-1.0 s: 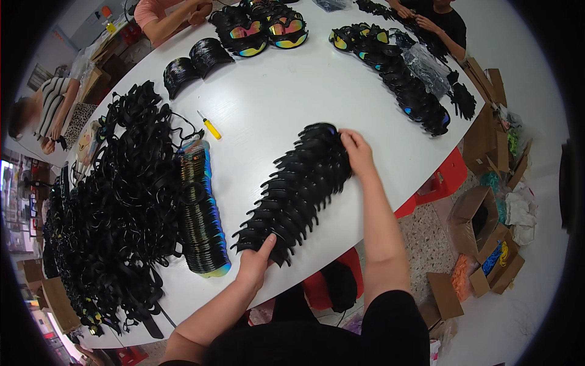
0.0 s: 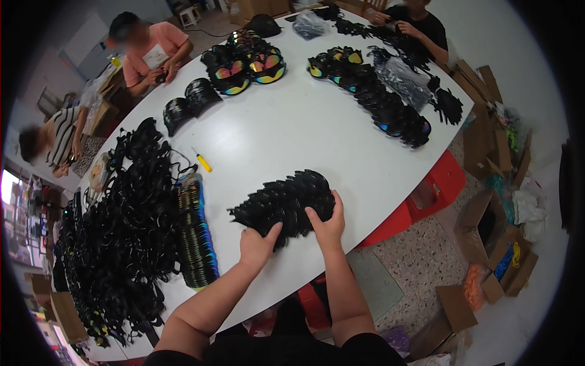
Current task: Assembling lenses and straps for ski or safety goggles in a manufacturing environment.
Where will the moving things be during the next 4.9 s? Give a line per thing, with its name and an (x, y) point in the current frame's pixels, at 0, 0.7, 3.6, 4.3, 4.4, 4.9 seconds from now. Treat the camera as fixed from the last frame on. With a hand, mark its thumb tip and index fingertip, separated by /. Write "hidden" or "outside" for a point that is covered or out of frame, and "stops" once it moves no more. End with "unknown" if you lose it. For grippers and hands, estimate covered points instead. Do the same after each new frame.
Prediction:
stack of black goggle masks: (284, 207) (335, 127) (339, 109) stops
left hand: (280, 227)/(262, 230) (321, 117)/(309, 118) (267, 330)/(268, 322) (241, 357)/(241, 356) (239, 357)/(239, 357) (236, 354)/(236, 355)
right hand: (306, 210)/(331, 192) (337, 153)/(369, 143) (332, 193)/(337, 184) (287, 208)/(286, 199) (277, 212)/(276, 202) (241, 251)/(253, 250)

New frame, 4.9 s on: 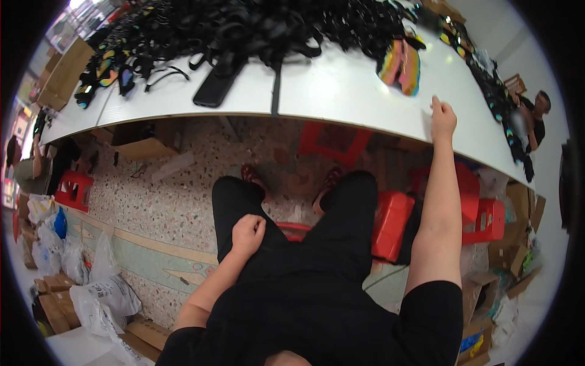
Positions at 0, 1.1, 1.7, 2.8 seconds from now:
left hand: (264, 222)/(262, 223) (263, 219)/(260, 219) (281, 182)/(280, 178) outside
right hand: (434, 98)/(432, 110) (435, 108)/(435, 116) (402, 90)/(404, 73) (402, 92)/(407, 78)

